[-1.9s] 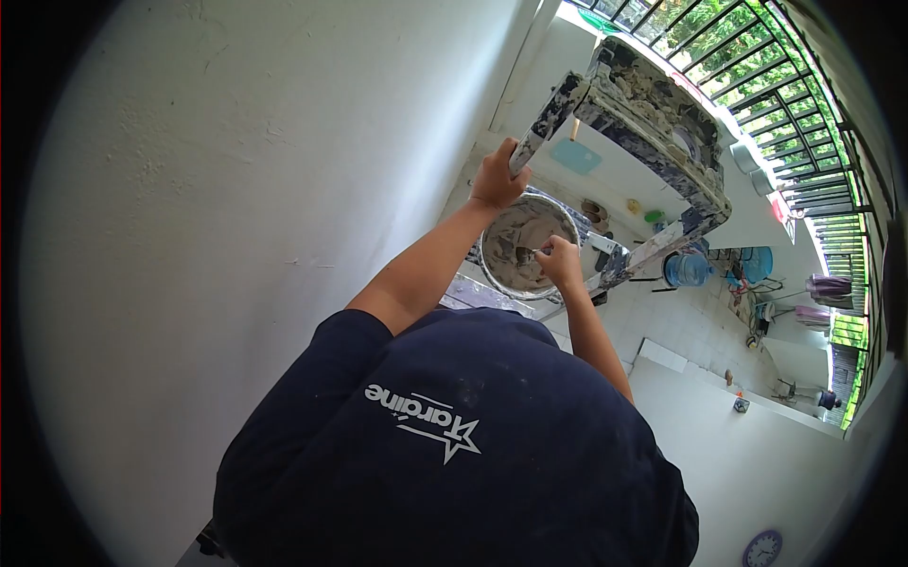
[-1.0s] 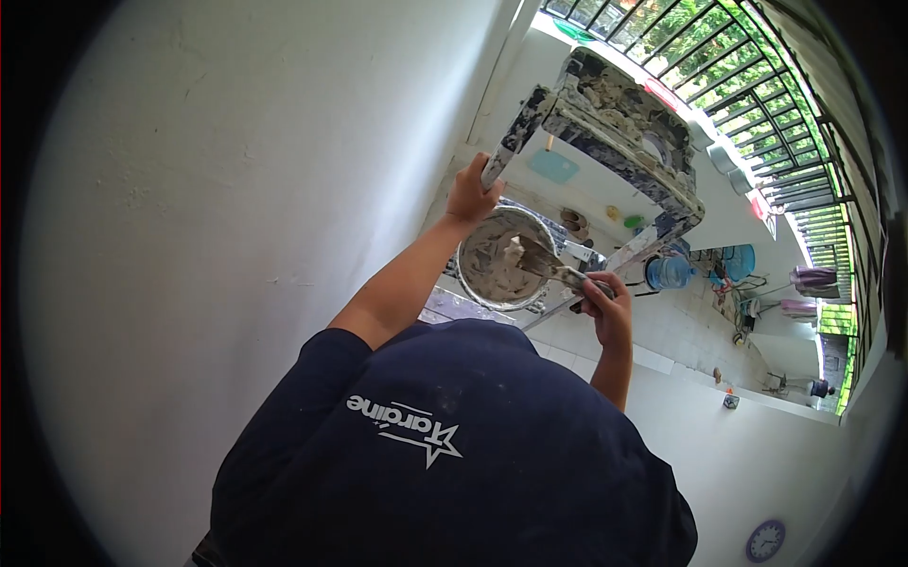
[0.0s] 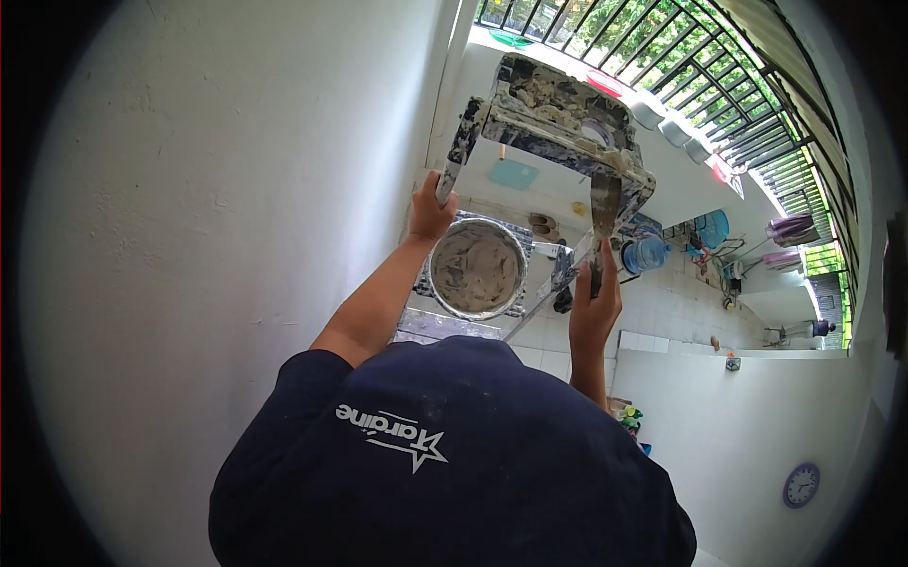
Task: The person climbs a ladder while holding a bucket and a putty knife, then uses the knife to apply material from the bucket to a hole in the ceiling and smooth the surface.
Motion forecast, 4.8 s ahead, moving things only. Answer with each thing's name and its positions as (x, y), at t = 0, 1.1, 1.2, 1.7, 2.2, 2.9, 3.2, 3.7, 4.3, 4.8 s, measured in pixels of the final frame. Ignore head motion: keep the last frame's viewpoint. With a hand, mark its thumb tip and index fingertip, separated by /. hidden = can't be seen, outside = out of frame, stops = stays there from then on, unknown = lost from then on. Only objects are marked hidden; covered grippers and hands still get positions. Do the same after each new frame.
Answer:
metal putty knife: (602, 231) (642, 212) (641, 229) (683, 280) (778, 413) hidden hidden hidden hidden hidden
right hand: (588, 266)/(608, 241) (653, 241)/(660, 219) (663, 254)/(662, 237) (733, 324)/(704, 295) (712, 456)/(783, 430) unknown

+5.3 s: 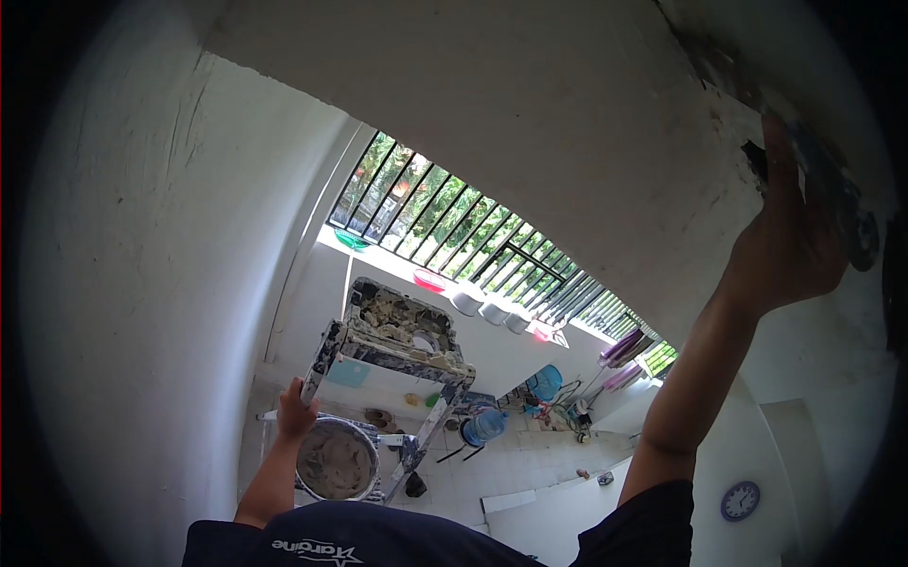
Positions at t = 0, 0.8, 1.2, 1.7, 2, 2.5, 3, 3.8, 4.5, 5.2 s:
metal putty knife: (780, 120) (731, 379) (481, 445) (491, 449) (543, 425) (608, 309) (616, 299) (623, 263) (576, 295) (610, 310)
right hand: (784, 131)/(786, 126) (732, 401)/(765, 386) (472, 465)/(488, 439) (553, 510)/(520, 471) (536, 499)/(547, 449) (572, 366)/(607, 332) (589, 344)/(620, 324) (593, 308)/(628, 289) (545, 338)/(584, 319) (586, 351)/(609, 335)

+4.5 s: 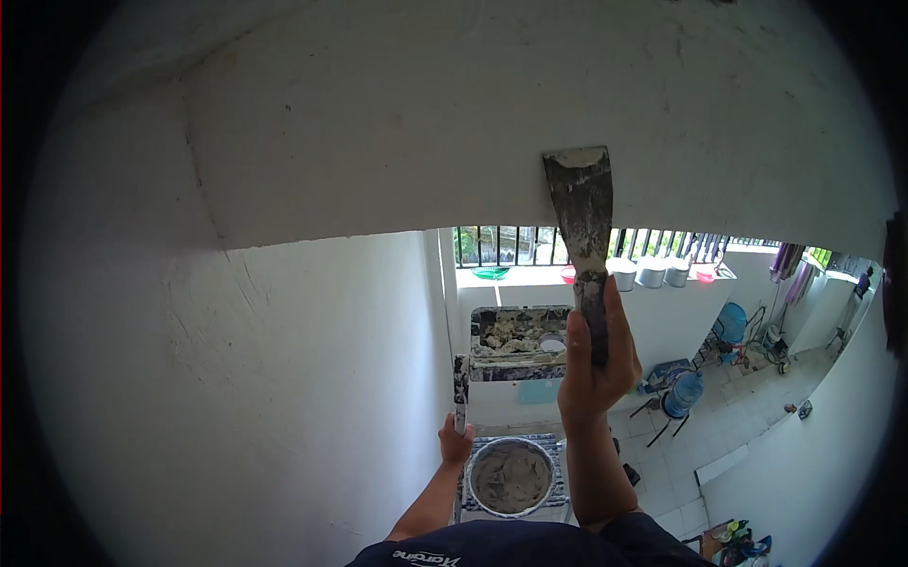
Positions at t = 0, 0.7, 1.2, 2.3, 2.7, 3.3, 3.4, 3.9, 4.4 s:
metal putty knife: (587, 255) (658, 246) (666, 210) (624, 472) (611, 521) (693, 234) (686, 223) (694, 157) (691, 164)
right hand: (573, 313)/(609, 276) (646, 304)/(671, 275) (656, 257)/(684, 227) (649, 484)/(633, 472) (617, 529)/(624, 522) (683, 291)/(701, 262) (671, 275)/(690, 249) (688, 210)/(710, 183) (686, 209)/(711, 184)

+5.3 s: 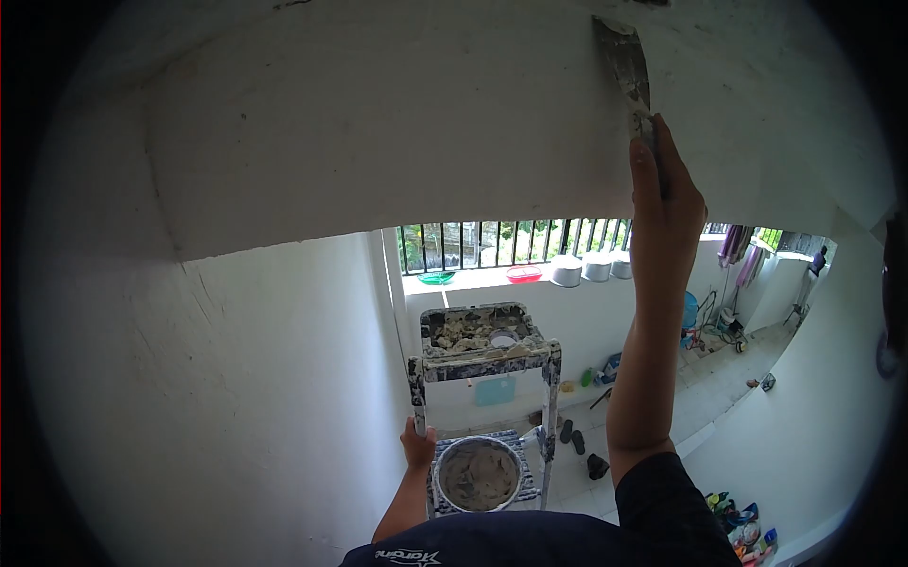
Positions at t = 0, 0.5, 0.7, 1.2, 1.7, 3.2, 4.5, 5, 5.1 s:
metal putty knife: (637, 102) (635, 128) (638, 105) (596, 449) (652, 404) (670, 150) (692, 140) (693, 279) (679, 367)
right hand: (636, 147)/(652, 131) (639, 171)/(656, 154) (637, 148)/(654, 135) (589, 477)/(604, 457) (644, 433)/(659, 414) (663, 185)/(681, 163) (688, 168)/(704, 155) (694, 316)/(699, 291) (698, 392)/(686, 364)

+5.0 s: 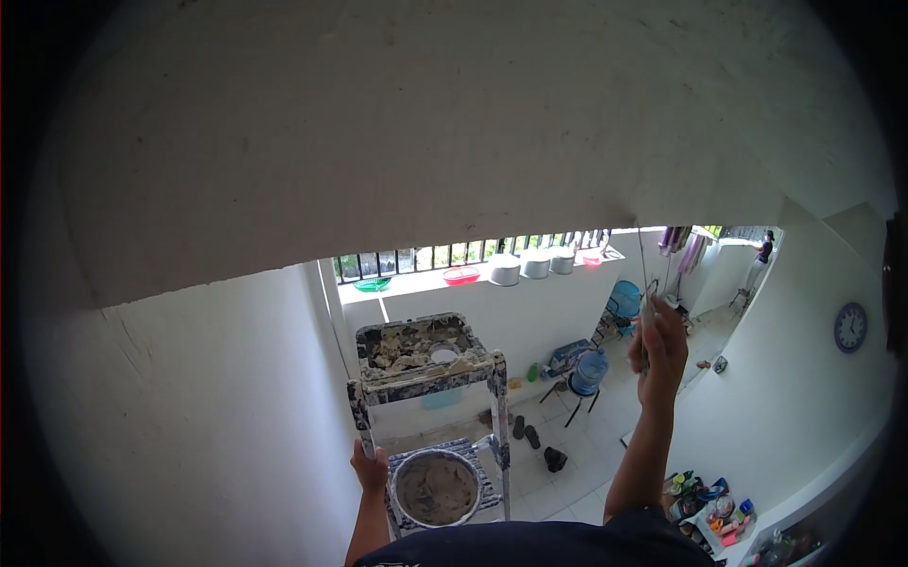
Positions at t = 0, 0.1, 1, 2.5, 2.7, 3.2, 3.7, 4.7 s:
metal putty knife: (647, 288) (633, 374) (616, 379) (630, 257) (643, 226) (642, 230) (639, 256) (612, 507)
right hand: (650, 328)/(653, 300) (657, 399)/(641, 369) (608, 407)/(624, 387) (616, 292)/(635, 274) (631, 269)/(650, 251) (630, 270)/(646, 253) (634, 285)/(649, 266) (599, 527)/(603, 523)

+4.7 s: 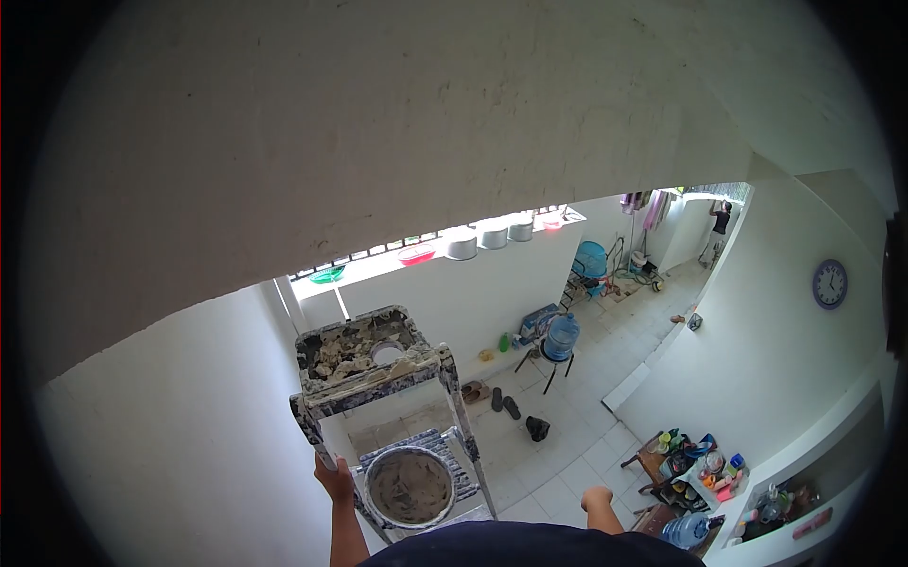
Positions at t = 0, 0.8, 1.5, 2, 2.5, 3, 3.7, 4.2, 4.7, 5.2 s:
metal putty knife: (594, 486) (617, 246) (637, 160) (642, 135) (651, 137) (647, 120) (658, 158) (668, 144) (678, 138) (682, 128)
right hand: (583, 508)/(587, 502) (611, 278)/(625, 252) (635, 199)/(641, 179) (642, 173)/(645, 157) (652, 177)/(653, 161) (647, 153)/(650, 140) (659, 194)/(660, 178) (668, 173)/(670, 161) (679, 161)/(675, 154) (684, 148)/(680, 142)

